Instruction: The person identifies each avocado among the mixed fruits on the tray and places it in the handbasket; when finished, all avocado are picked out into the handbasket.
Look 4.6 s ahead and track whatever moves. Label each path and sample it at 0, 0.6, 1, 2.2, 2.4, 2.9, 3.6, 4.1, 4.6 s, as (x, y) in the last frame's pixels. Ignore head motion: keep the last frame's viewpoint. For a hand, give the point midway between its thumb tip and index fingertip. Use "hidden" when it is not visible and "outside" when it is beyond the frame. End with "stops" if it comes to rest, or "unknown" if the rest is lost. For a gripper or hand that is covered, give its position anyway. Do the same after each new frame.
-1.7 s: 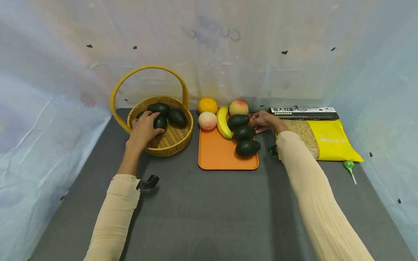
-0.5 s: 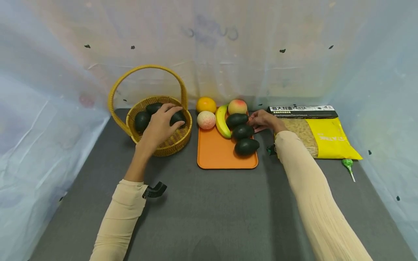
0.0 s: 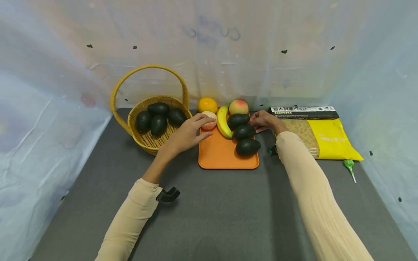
dark green avocado: (248, 147) (248, 147) (248, 147) (249, 147) (249, 147) (245, 142) (215, 121) (189, 113) (169, 117)
left hand: (212, 128) (238, 136) (243, 144) (248, 153) (248, 154) (245, 147) (217, 123) (190, 116) (167, 119)

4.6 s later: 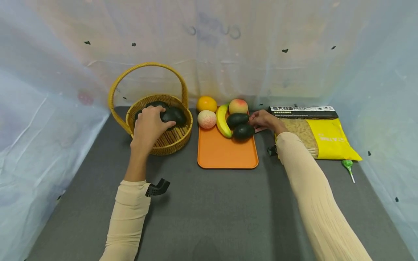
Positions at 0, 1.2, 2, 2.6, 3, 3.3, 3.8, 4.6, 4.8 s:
dark green avocado: (168, 116) hidden hidden (146, 136) stops
left hand: (167, 117) (148, 134) (150, 132) (172, 121) (199, 116) (220, 119) (241, 128) (249, 135) (249, 136)

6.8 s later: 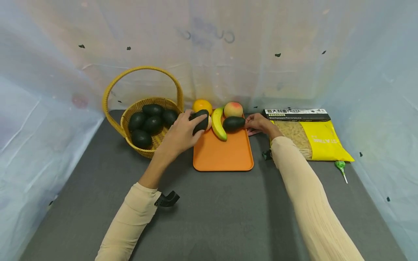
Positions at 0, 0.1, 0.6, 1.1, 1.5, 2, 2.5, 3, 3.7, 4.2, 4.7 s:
dark green avocado: (199, 121) (192, 121) (163, 125) (162, 138) stops
left hand: (203, 123) (195, 122) (165, 126) (161, 135) (161, 135) (167, 126) (194, 118) (214, 120) (231, 124) (237, 126) (237, 128)

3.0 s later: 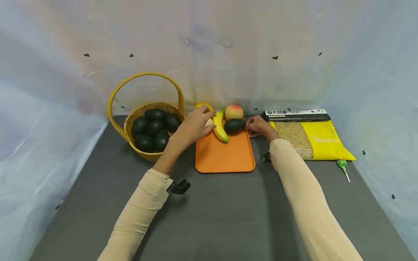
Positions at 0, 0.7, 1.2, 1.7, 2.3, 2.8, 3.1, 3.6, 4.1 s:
dark green avocado: (235, 126) (235, 126) (236, 126) (236, 126) (235, 124) (233, 119) (225, 116) (202, 112) (179, 121)
left hand: (215, 121) (231, 125) (238, 127) (237, 129) (235, 125) (233, 120) (227, 116) (202, 113) (179, 121)

